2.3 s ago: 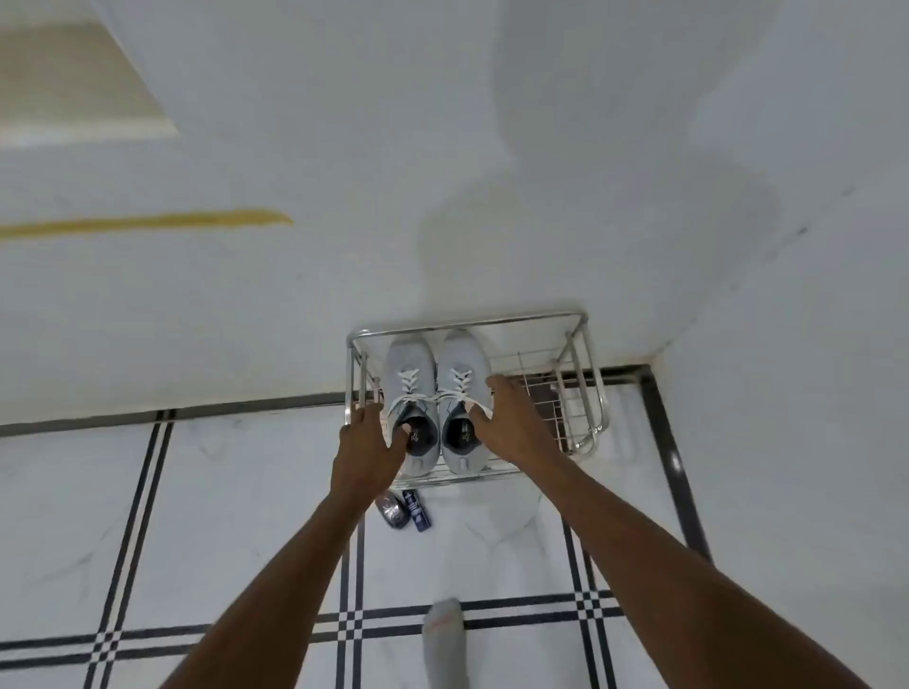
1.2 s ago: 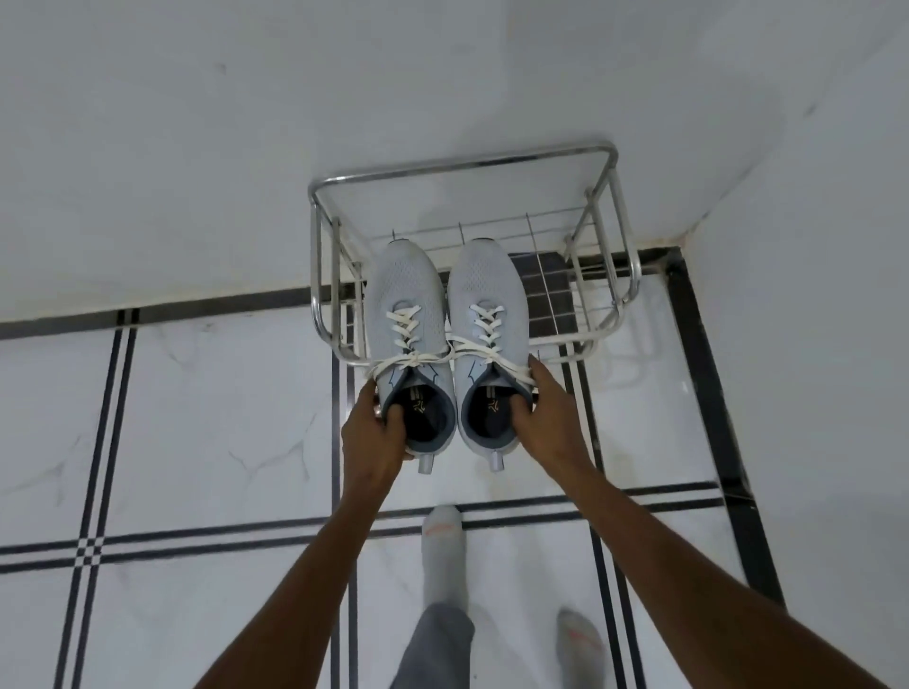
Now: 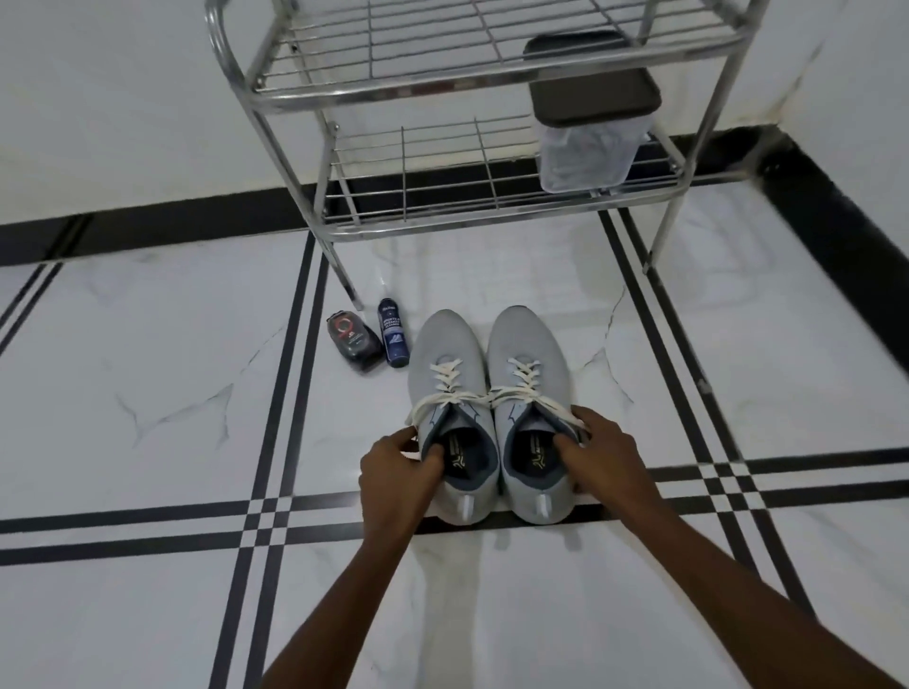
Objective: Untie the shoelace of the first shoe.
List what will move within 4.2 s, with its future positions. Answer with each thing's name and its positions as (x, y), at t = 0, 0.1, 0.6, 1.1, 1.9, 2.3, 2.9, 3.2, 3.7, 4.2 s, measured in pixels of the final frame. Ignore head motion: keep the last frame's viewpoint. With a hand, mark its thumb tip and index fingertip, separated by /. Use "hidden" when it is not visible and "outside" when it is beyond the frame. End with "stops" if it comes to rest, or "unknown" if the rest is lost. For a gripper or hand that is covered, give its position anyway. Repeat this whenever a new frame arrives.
grey sneaker: (452, 416) (452, 419) (456, 446) (453, 448) (454, 458) (450, 464) (448, 473) stops
grey sneaker: (530, 413) (532, 416) (564, 410) (562, 421) stops
white shoelace: (447, 392) (448, 394) (448, 422) (446, 423) (450, 429) (449, 430) (447, 442) (443, 446) (446, 443) (442, 434)
left hand: (440, 445)/(433, 435) (441, 447)/(434, 437) (449, 455)/(397, 447) (427, 432)/(424, 442) (422, 430)/(412, 440) (403, 430)/(406, 439) (364, 436)/(372, 437) (410, 451)/(406, 410) (387, 455)/(391, 458) (356, 460)/(333, 437)
right hand: (558, 437)/(563, 417) (561, 435)/(567, 412) (580, 430)/(601, 375) (472, 421)/(470, 421) (485, 417)/(482, 424) (478, 419)/(475, 422) (465, 441)/(492, 452) (441, 444)/(473, 464) (514, 436)/(507, 441) (550, 397)/(545, 349)

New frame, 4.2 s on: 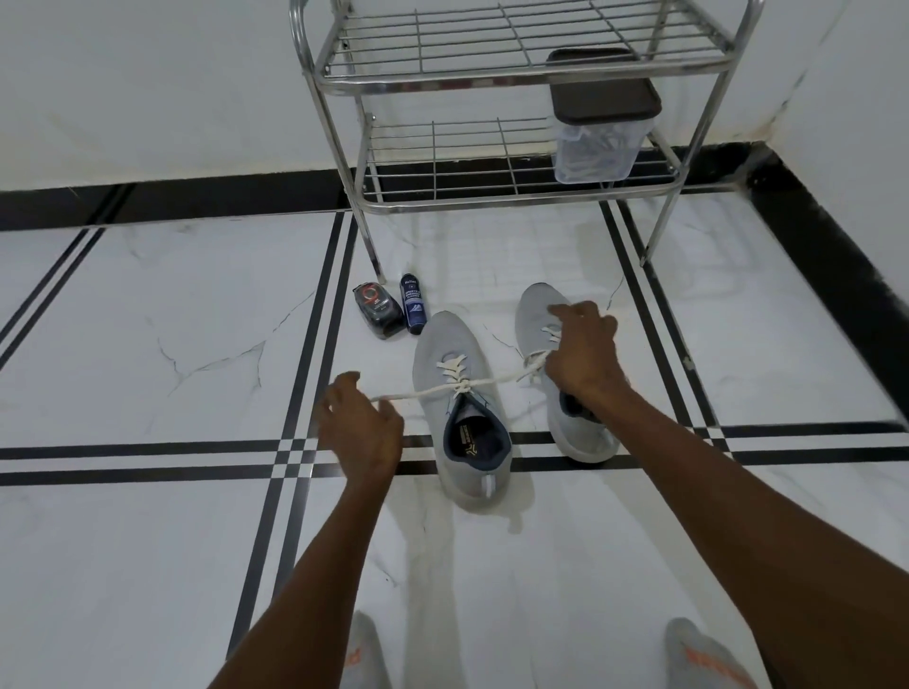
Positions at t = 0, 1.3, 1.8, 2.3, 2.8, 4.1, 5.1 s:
left hand: (383, 402)/(363, 382) (428, 400)/(434, 390) (402, 341)/(418, 375) (417, 372)/(376, 367) (429, 407)/(435, 378) (380, 356)/(381, 358) (433, 391)/(433, 397)
right hand: (555, 356)/(551, 316) (489, 400)/(474, 393) (468, 351)/(473, 362) (477, 363)/(505, 338) (482, 394)/(485, 386) (474, 386)/(482, 384) (448, 389)/(447, 387)

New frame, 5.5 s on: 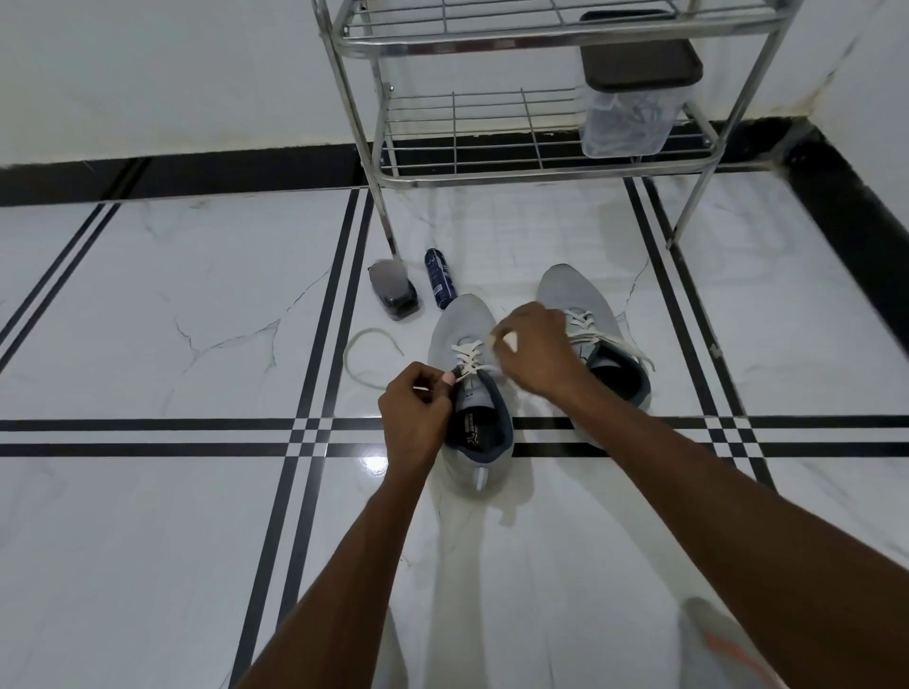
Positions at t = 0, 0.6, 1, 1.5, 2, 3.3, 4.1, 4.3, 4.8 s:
white shoelace: (470, 359) (466, 361) (463, 360) (461, 362) (451, 362) (465, 360) (470, 363) stops
left hand: (447, 374)/(446, 385) (448, 375)/(446, 384) (431, 376)/(427, 374) (396, 349)/(391, 348) (359, 349)/(353, 345) (467, 369)/(431, 355) (438, 373)/(437, 384) stops
right hand: (495, 340)/(492, 334) (508, 332)/(538, 301) (502, 382)/(501, 378) (491, 370)/(499, 382) (488, 372)/(493, 378) (480, 375)/(488, 359) (514, 319)/(517, 318) (522, 321)/(522, 310) (530, 312)/(557, 292)

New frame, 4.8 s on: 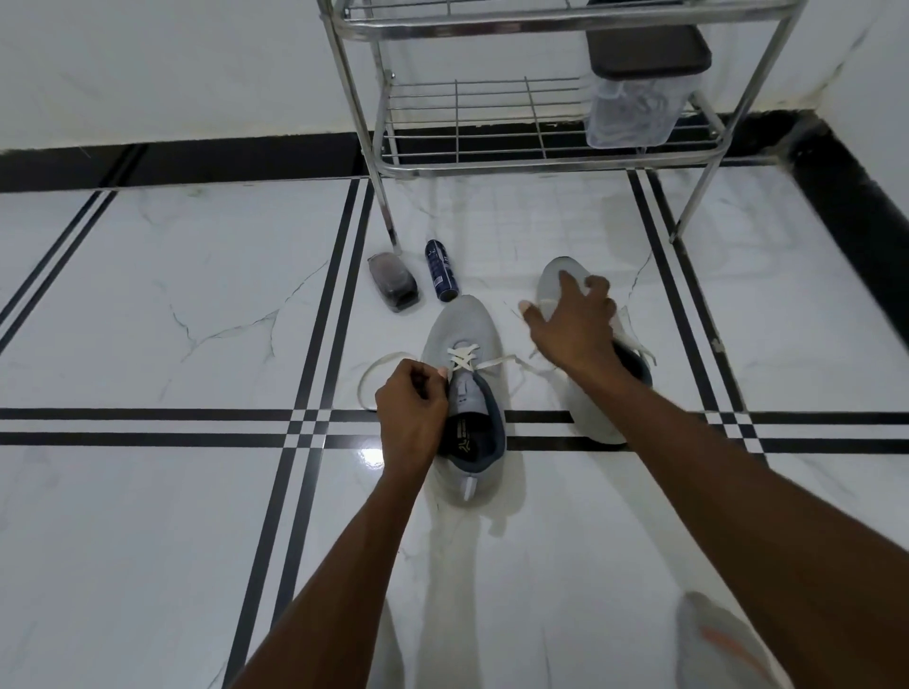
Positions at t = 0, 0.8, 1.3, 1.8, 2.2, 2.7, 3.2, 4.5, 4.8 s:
white shoelace: (464, 359) (471, 361) (472, 363) (474, 362) (459, 361) (468, 359) (452, 372) (463, 365) (464, 363)
left hand: (441, 366)/(437, 379) (469, 363)/(464, 360) (469, 369)/(465, 365) (473, 372)/(469, 366) (420, 345)/(376, 325) (439, 365)/(437, 372) (441, 370)/(439, 376) (442, 370)/(435, 382) (436, 374)/(432, 371)
right hand: (532, 303)/(559, 284) (490, 373)/(487, 382) (490, 375)/(487, 384) (490, 375)/(495, 388) (491, 371)/(496, 383) (502, 329)/(503, 329) (460, 372)/(461, 364) (517, 316)/(537, 290) (499, 384)/(502, 362)

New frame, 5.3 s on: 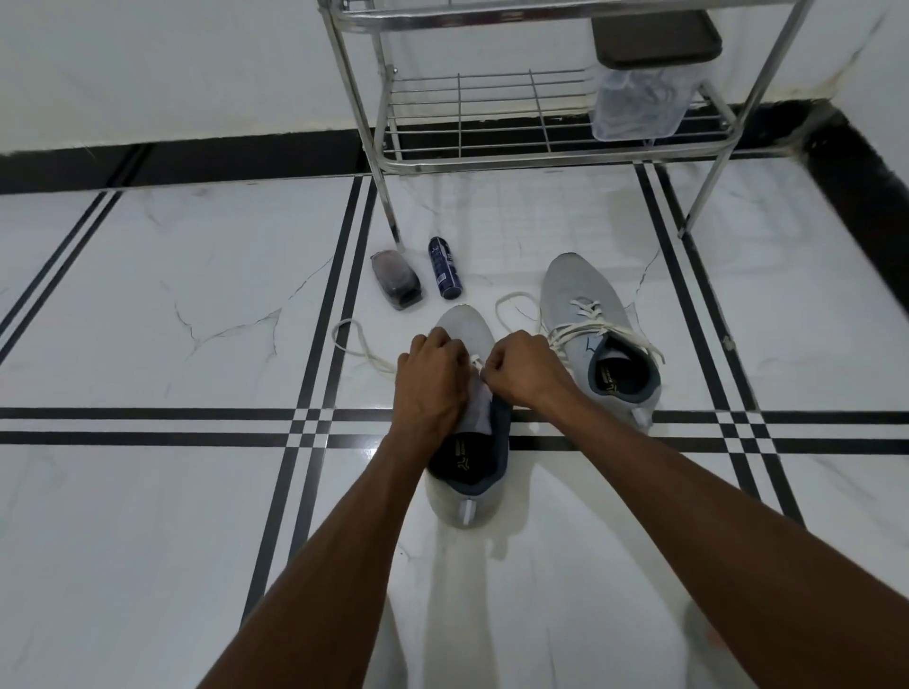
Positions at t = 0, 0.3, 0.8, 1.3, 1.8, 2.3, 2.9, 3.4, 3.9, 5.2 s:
white shoelace: (474, 364) (468, 361) (463, 359) (459, 361) (445, 366) (445, 357) (443, 362) (409, 367) (415, 367) (454, 363)
left hand: (458, 357)/(456, 361) (464, 369)/(460, 351) (458, 360)/(450, 342) (458, 359)/(454, 342) (374, 345)/(374, 334) (429, 353)/(430, 360) (417, 339)/(393, 334) (439, 373)/(440, 369) (440, 373)/(441, 371) (433, 379)/(432, 381)
right hand: (486, 371)/(490, 381) (491, 370)/(493, 378) (489, 370)/(495, 387) (481, 368)/(489, 388) (487, 371)/(491, 387) (463, 361)/(467, 377) (488, 369)/(482, 365) (459, 369)/(459, 366) (464, 358)/(462, 350) (514, 317)/(537, 287)

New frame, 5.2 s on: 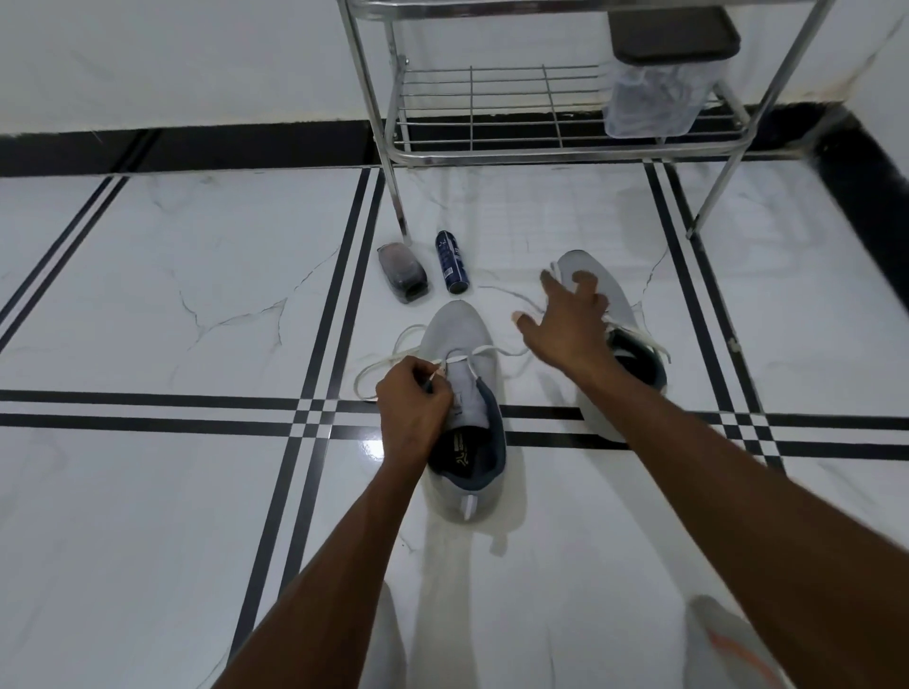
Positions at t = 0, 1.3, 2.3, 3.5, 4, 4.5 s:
white shoelace: (460, 357) (462, 357) (459, 353) (424, 366) (397, 364) (421, 346)
left hand: (439, 372)/(438, 374) (471, 382)/(468, 362) (415, 342)/(412, 341) (460, 349)/(455, 349) (474, 365)/(463, 357) (436, 340)/(404, 325)
right hand: (522, 312)/(545, 283) (479, 370)/(485, 377) (494, 375)/(491, 383) (494, 374)/(489, 377) (485, 373)/(486, 375) (498, 369)/(491, 370)

